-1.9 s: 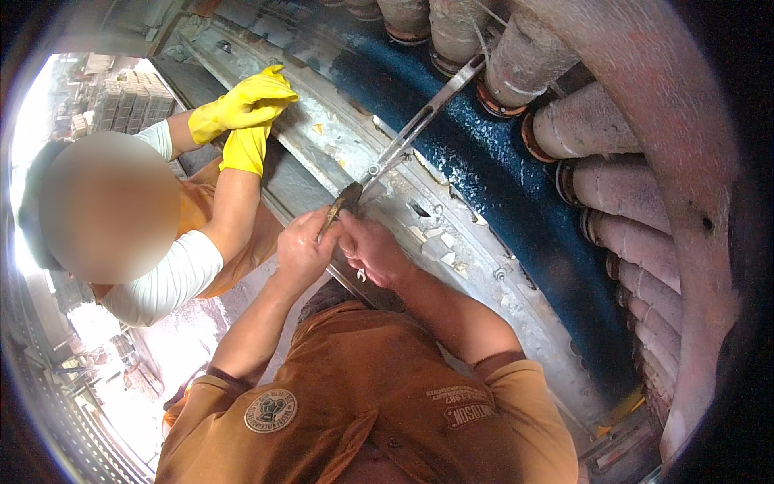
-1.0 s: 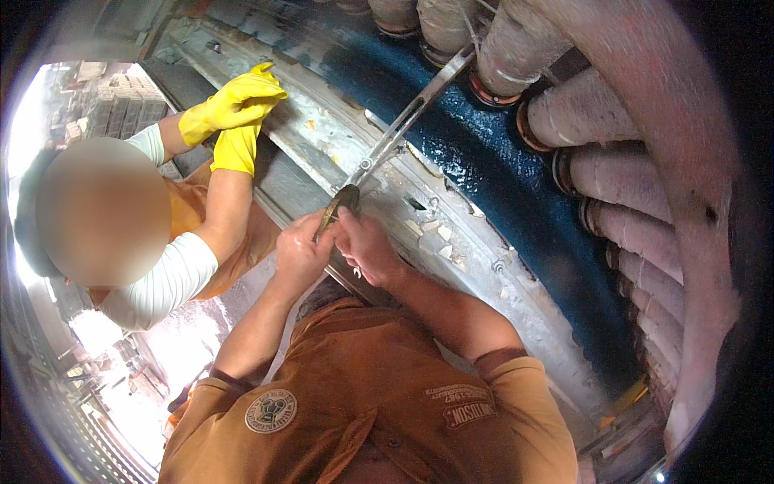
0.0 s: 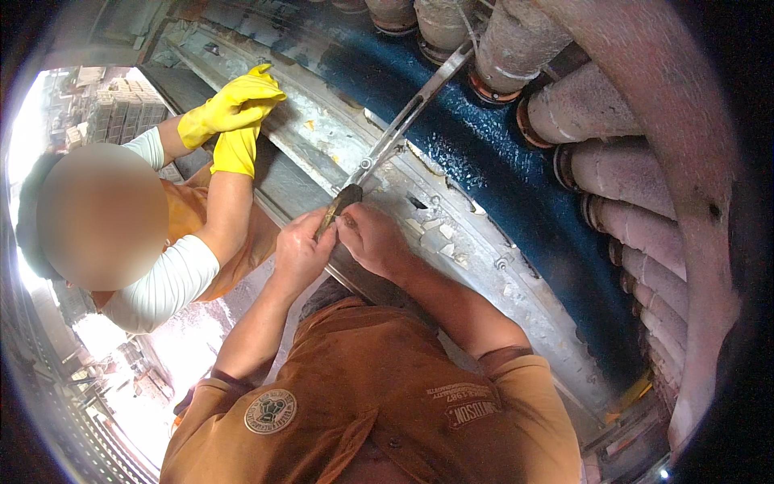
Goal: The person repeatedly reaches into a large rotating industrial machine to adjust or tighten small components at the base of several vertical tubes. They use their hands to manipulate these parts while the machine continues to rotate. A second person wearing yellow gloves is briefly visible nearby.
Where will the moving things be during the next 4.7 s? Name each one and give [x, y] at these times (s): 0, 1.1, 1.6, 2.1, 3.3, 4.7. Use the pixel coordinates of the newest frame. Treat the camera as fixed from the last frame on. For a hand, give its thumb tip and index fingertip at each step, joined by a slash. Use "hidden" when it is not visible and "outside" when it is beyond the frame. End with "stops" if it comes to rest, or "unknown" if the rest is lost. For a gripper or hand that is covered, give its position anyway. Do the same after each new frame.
dark round metal disc: [343, 203] [349, 208] [361, 211] [415, 205] [499, 165] [512, 130]
small metal bolt: [340, 218] hidden [352, 218] [424, 205] [531, 276] [489, 276]
left hand: [333, 226]/[332, 214] [336, 229]/[335, 213] [347, 229]/[348, 215] [403, 199]/[407, 193] [477, 162]/[485, 157] [504, 107]/[515, 114]
right hand: [341, 221]/[350, 220] [349, 220]/[346, 242] [366, 238]/[363, 220] [424, 217]/[431, 208] [529, 282]/[526, 275] [485, 285]/[488, 279]

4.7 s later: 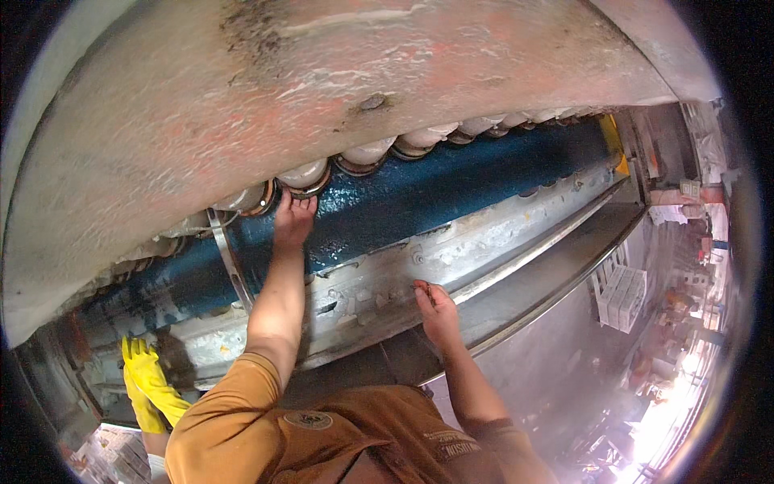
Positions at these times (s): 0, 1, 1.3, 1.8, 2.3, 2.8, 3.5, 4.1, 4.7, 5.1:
small metal bolt: [416, 284] [380, 272] [379, 272] [374, 251] [333, 215] hidden hidden hidden hidden hidden
left hand: [284, 188]/[295, 179] [277, 177]/[288, 167] [276, 174]/[288, 161] [280, 175]/[289, 167] [281, 178]/[289, 171] [284, 177]/[297, 175] [287, 180]/[300, 178] [287, 180]/[298, 177] [278, 181]/[284, 182] [287, 179]/[296, 177]
right hand: [421, 293]/[419, 285] [388, 276]/[386, 268] [387, 275]/[385, 267] [376, 262]/[374, 254] [336, 222]/[338, 216] [313, 191]/[317, 191] [303, 191]/[314, 193] [306, 198]/[311, 189] [297, 196]/[305, 191] [301, 194]/[311, 189]

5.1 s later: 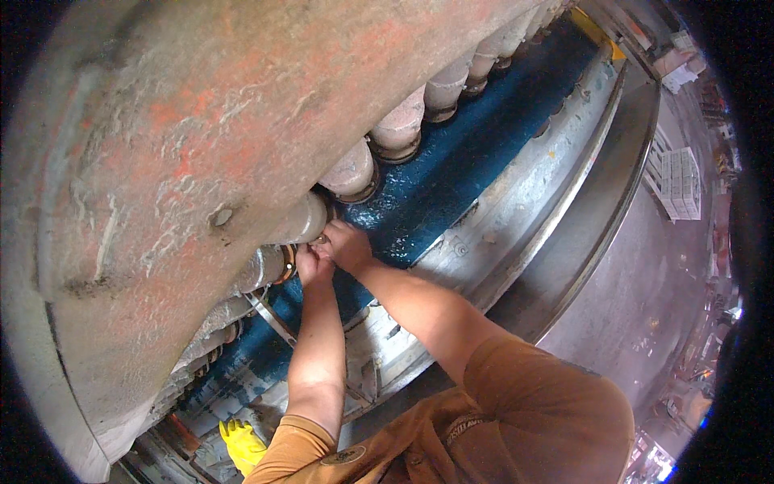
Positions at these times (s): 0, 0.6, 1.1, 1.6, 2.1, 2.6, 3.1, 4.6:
left hand: [305, 232]/[312, 227] [303, 233]/[308, 227] [297, 226]/[302, 214] [295, 235]/[302, 227] [303, 227]/[316, 221] [311, 230]/[318, 220] [304, 225]/[309, 219] [300, 238]/[310, 236]
right hand: [319, 243]/[326, 234] [321, 244]/[325, 235] [320, 244]/[324, 233] [313, 247]/[314, 239] [322, 240]/[325, 227] [321, 241]/[325, 230] [324, 246]/[325, 235] [312, 250]/[315, 249]

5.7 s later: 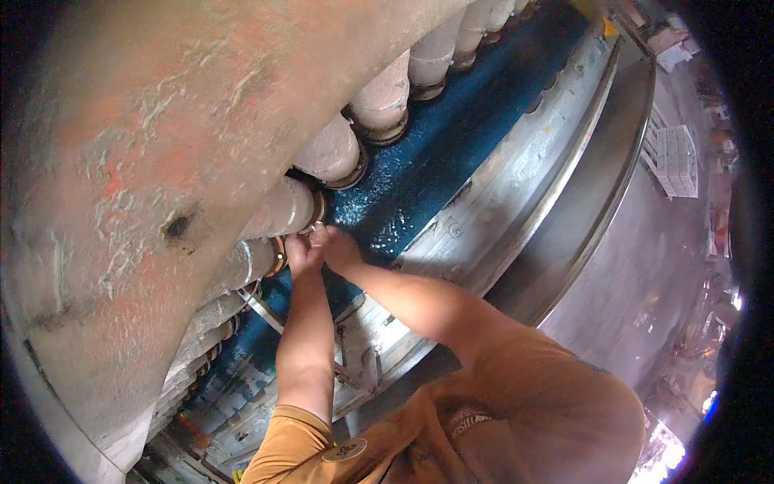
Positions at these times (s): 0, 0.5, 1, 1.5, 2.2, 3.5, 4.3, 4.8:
left hand: [300, 221]/[305, 214] [300, 218]/[305, 208] [299, 219]/[305, 208] [297, 216]/[305, 205] [300, 215]/[306, 208] [275, 220]/[302, 206] stops

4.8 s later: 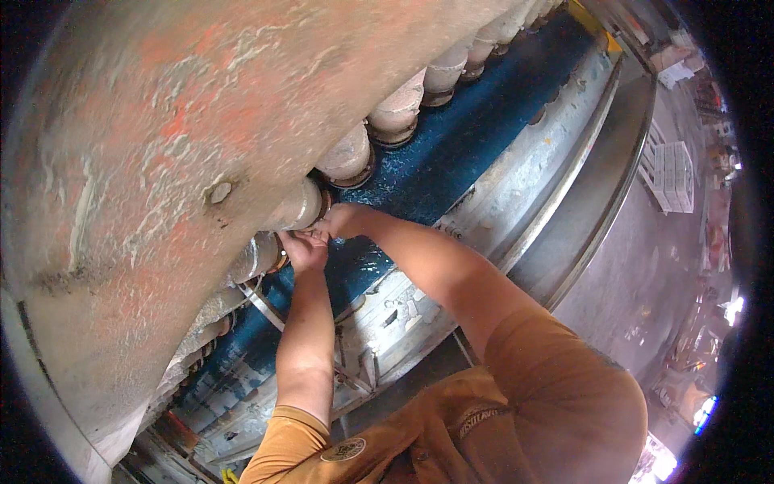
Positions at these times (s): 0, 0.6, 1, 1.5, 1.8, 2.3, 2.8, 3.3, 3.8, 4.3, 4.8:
left hand: [276, 220]/[299, 209] [274, 222]/[292, 208] [273, 224]/[290, 212] [281, 220]/[294, 210] [279, 222]/[290, 209] [281, 226]/[288, 213] [292, 222]/[300, 212] stops
right hand: [322, 232]/[314, 225] [324, 234]/[322, 229] [311, 241]/[308, 233] [321, 236]/[323, 229] [317, 235]/[318, 230] [309, 239]/[308, 231] [328, 232]/[317, 225] [306, 237]/[312, 239] [320, 237]/[315, 231] [316, 234]/[315, 231] [326, 229]/[323, 223]

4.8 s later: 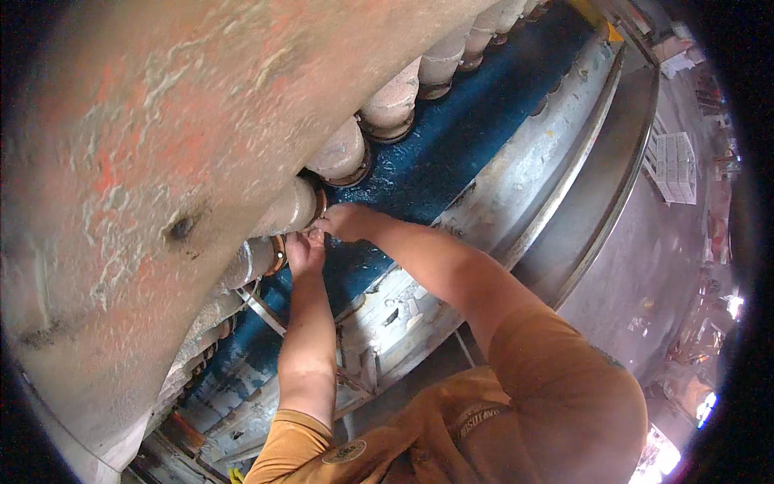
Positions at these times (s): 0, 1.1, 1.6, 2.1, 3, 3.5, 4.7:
right hand: [323, 228]/[320, 222] [325, 233]/[323, 229] [307, 238]/[310, 230] [309, 233]/[310, 226] [323, 226]/[323, 227] [316, 226]/[325, 222] [316, 231]/[323, 232]

